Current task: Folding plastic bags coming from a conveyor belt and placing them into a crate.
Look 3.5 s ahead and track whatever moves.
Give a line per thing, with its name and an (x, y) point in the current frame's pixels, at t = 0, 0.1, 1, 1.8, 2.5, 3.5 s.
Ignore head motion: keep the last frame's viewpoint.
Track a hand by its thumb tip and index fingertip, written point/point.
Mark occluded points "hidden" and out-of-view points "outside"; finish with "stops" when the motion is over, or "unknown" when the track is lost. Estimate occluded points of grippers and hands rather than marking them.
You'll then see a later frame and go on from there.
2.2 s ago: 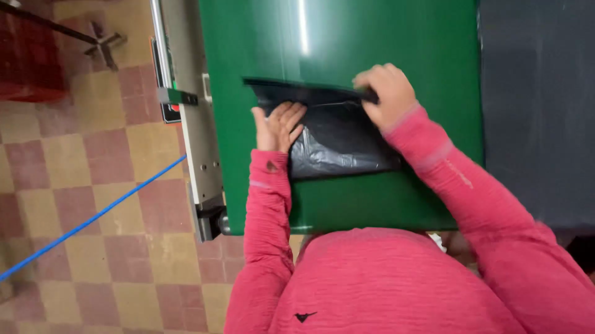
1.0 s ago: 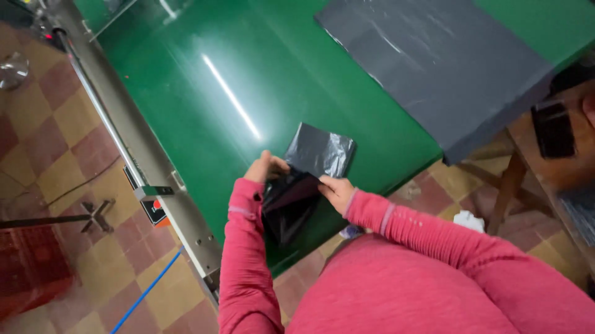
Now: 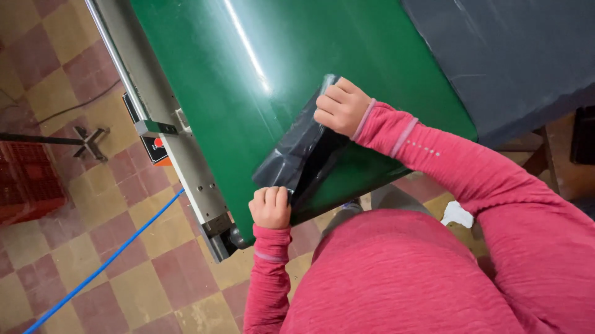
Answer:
black plastic bag: (302, 153) (299, 143) (319, 133) (314, 152) stops
black plastic bag: (507, 56) (507, 56) (507, 56) outside outside outside
left hand: (284, 195)/(287, 187) (285, 196)/(288, 190) (284, 133)/(292, 143) (547, 144)/(565, 131) outside (440, 35)/(409, 16)
right hand: (329, 118)/(327, 116) (330, 121)/(331, 120) (340, 150)/(336, 149) (565, 153)/(568, 136) outside (542, 21)/(533, 6)

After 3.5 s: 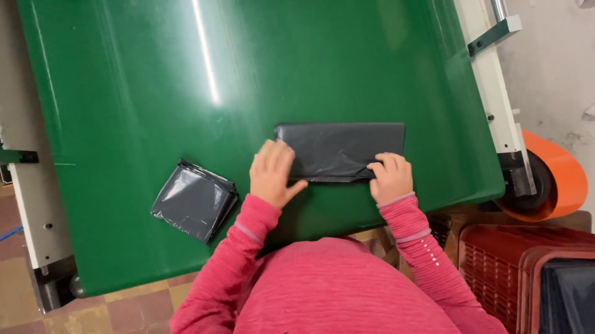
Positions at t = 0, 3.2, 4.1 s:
black plastic bag: (195, 199) (266, 255) (282, 228)
black plastic bag: (340, 151) hidden (266, 290)
left hand: (296, 167)/(274, 143) outside (240, 235)/(240, 225)

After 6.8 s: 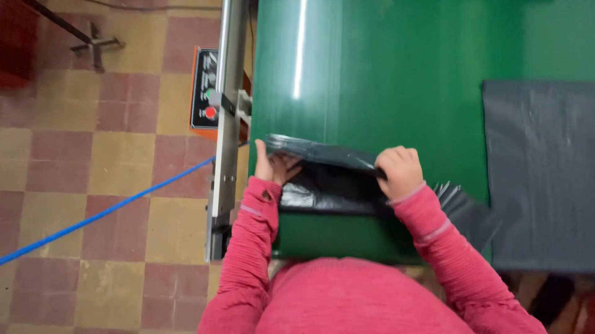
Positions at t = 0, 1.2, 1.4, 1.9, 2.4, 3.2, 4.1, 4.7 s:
black plastic bag: (330, 176) (319, 179) (323, 179) (335, 180) (344, 198) (389, 220) (530, 252) (487, 228)
left hand: (261, 141)/(294, 143) (225, 103)/(216, 97) (227, 105)/(215, 98) (215, 122)/(204, 109) (291, 235)/(289, 232) (355, 202)/(342, 190) (420, 204)/(418, 194) (414, 185)/(408, 179)
right hand: (378, 169)/(378, 163) (310, 212)/(301, 191) (311, 212)/(301, 191) (310, 213)/(304, 194) (310, 230)/(304, 205) (370, 215)/(365, 212) (477, 229)/(514, 218) (420, 222)/(446, 202)

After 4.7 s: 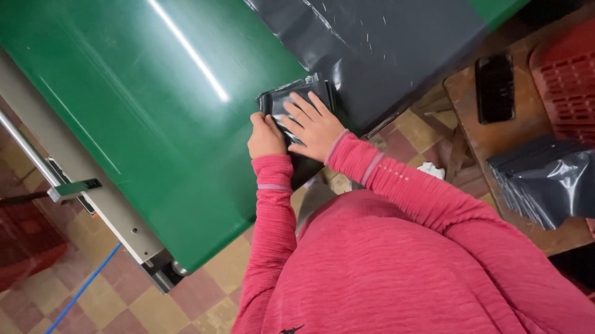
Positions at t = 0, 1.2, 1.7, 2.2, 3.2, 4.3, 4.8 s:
black plastic bag: (297, 111) (560, 199) hidden hidden hidden hidden hidden
stack of folded black bags: (544, 181) (544, 181) (553, 162) (501, 176) (568, 143) outside outside
left hand: (269, 116)/(263, 116) (556, 177)/(555, 131) (564, 152)/(555, 122) (526, 152)/(502, 129) (546, 121)/(543, 105) outside outside
right hand: (292, 144)/(287, 110) (556, 205)/(562, 194) (562, 169)/(581, 175) (529, 176)/(537, 175) outside outside outside

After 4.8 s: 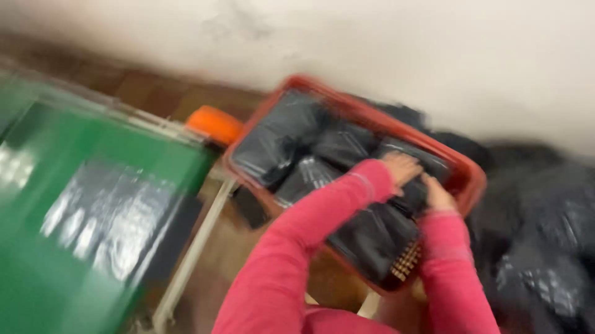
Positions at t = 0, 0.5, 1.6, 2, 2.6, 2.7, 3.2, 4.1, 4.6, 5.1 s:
black plastic bag: (116, 218) (116, 218) (104, 225) (126, 220) (106, 234) (112, 244) (110, 245) (154, 215) (151, 217) (145, 209)
stack of folded black bags: (411, 176) hidden hidden hidden hidden hidden hidden hidden hidden (245, 155)
left hand: (398, 192)/(418, 166) (154, 259)/(137, 243) (38, 274)/(41, 267) (52, 245)/(54, 250) (37, 275)/(67, 255) (38, 290)/(67, 263) (66, 294)/(45, 291) (99, 223)/(112, 227) (96, 216)/(92, 219) (91, 201)/(82, 198)
right hand: (422, 175)/(418, 176) (309, 233)/(301, 230) (136, 188)/(133, 184) (96, 180)/(93, 169) (55, 213)/(50, 208) (61, 221)/(52, 220) (114, 231)/(106, 231) (145, 215)/(142, 215) (145, 214)/(145, 220) (135, 198)/(138, 186)

